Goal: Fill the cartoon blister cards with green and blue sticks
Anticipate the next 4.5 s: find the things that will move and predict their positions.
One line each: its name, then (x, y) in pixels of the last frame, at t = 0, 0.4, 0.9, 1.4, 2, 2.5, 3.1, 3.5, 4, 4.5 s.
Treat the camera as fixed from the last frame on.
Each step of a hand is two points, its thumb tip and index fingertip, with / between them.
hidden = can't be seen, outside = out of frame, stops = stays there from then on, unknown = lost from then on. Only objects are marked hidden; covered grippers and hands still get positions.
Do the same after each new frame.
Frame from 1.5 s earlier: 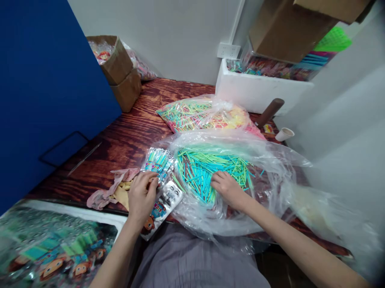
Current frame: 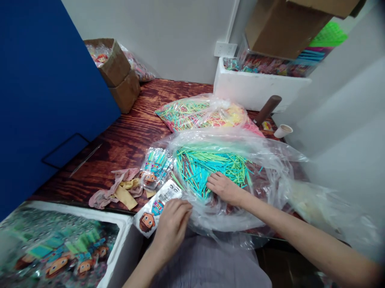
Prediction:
cartoon foil packet: (156, 208) (156, 208) (156, 208) (156, 208) (167, 199) (167, 201) (165, 203) (165, 203) (166, 203) (171, 201)
bunch of green and blue sticks: hidden (210, 180) (212, 172) (216, 184) (210, 193) (212, 194) (210, 197) (210, 196) (212, 197) (212, 203)
left hand: (190, 212)/(195, 210) (172, 204)/(174, 202) (173, 204)/(175, 202) (170, 202)/(172, 198) (165, 195)/(163, 199) (159, 198)/(161, 187) (154, 196)/(155, 195) (156, 196)/(158, 192) (154, 191)/(157, 189) (166, 200)/(169, 196)
right hand: (210, 188)/(211, 189) (208, 185)/(207, 188) (209, 174)/(207, 177) (211, 184)/(206, 185) (206, 194)/(204, 195) (207, 196)/(203, 196) (205, 197)/(201, 194) (206, 196)/(201, 198) (208, 196)/(203, 198) (207, 201)/(200, 203)

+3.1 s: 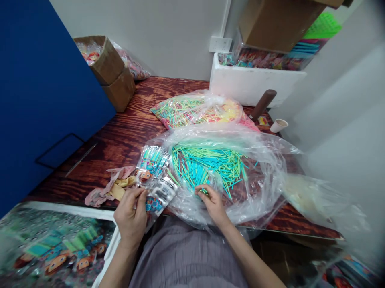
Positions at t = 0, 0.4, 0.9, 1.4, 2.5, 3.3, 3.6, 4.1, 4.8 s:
cartoon foil packet: (158, 198) (158, 199) (159, 199) (162, 196) (159, 204) (158, 210) (158, 211) stops
bunch of green and blue sticks: (204, 192) (204, 191) (206, 192) (204, 197) (196, 174) (198, 191) (201, 191) (203, 191) (204, 189)
left hand: (146, 192)/(148, 191) (149, 193)/(152, 188) (147, 188)/(150, 186) (158, 196)/(161, 192) (161, 198)/(165, 197) (161, 200)/(165, 199) stops
right hand: (199, 192)/(195, 189) (200, 191)/(195, 193) (201, 191)/(196, 193) (200, 196)/(193, 198) (194, 178)/(196, 180) (194, 192)/(187, 193) (195, 192)/(190, 194) (196, 192)/(192, 195) (197, 189)/(195, 191)

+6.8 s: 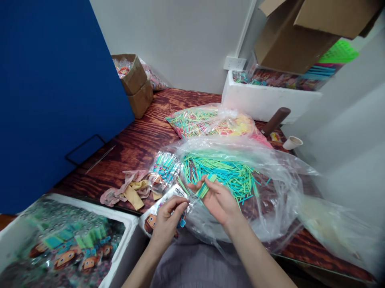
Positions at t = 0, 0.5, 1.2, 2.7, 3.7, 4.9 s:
cartoon foil packet: (180, 222) (182, 223) (180, 219) (177, 220) (166, 169) (163, 173)
bunch of green and blue sticks: (206, 186) (199, 189) (193, 192) hidden hidden hidden
left hand: (185, 203)/(188, 205) (187, 206)/(190, 209) (182, 203)/(186, 203) (183, 208)/(182, 212) (168, 163)/(165, 156) (172, 204)/(169, 197)
right hand: (205, 177)/(204, 179) (193, 186)/(186, 192) (187, 194)/(185, 187) (196, 215)/(190, 205) (211, 185)/(209, 187) (210, 205)/(205, 206)

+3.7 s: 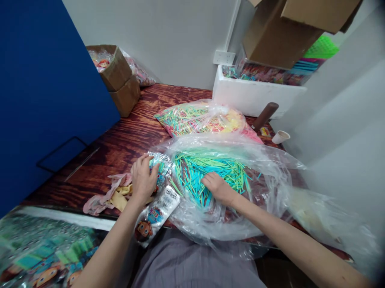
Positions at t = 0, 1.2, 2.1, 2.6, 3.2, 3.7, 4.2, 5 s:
cartoon foil packet: (156, 216) (156, 216) (165, 219) (167, 235) (169, 232) (161, 234) (167, 266) (177, 271)
bunch of green and blue sticks: hidden (206, 204) (206, 205) (206, 204) (214, 192) (200, 196) (214, 186) (197, 201)
left hand: (158, 164)/(155, 158) (163, 208)/(161, 200) (156, 212)/(157, 216) (154, 203)/(156, 207) (160, 209)/(161, 216) (161, 209)/(164, 210) (174, 209)/(178, 210) (185, 213)/(188, 211)
right hand: (204, 184)/(203, 186) (203, 205)/(198, 207) (201, 205)/(196, 207) (201, 206)/(197, 207) (211, 192)/(208, 193) (203, 203)/(198, 204) (209, 183)/(211, 183) (194, 203)/(189, 196)

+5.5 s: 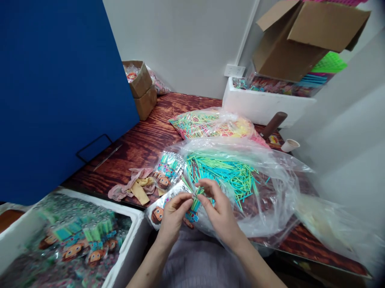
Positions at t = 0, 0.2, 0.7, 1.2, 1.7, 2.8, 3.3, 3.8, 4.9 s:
cartoon foil packet: (192, 213) (188, 212) (173, 200) (167, 168) (168, 168) hidden hidden hidden hidden
left hand: (192, 201)/(194, 198) (188, 199)/(189, 197) (178, 186)/(178, 186) (166, 155)/(164, 158) (166, 158)/(160, 154) (165, 161)/(161, 161) (168, 161)/(165, 159) (166, 160)/(163, 157) (170, 171)/(168, 165)
right hand: (199, 195)/(195, 186) (194, 195)/(190, 193) (182, 176)/(180, 170) (175, 171)/(181, 170) (174, 168)/(182, 167) (168, 167)/(173, 161) (167, 167)/(169, 162) unknown

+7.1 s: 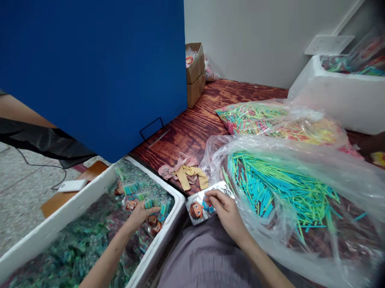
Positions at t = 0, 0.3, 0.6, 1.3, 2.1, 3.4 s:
stack of filled cartoon packets: (152, 212) (151, 210) (151, 205) (147, 202) (142, 199) (142, 199)
left hand: (161, 207)/(157, 210) (162, 207)/(157, 208) (164, 204)/(161, 197) unknown
right hand: (210, 196)/(205, 197) (207, 198)/(202, 199) (204, 200)/(198, 201) (170, 213)/(165, 207) (182, 213)/(177, 209) (289, 201)/(281, 199)

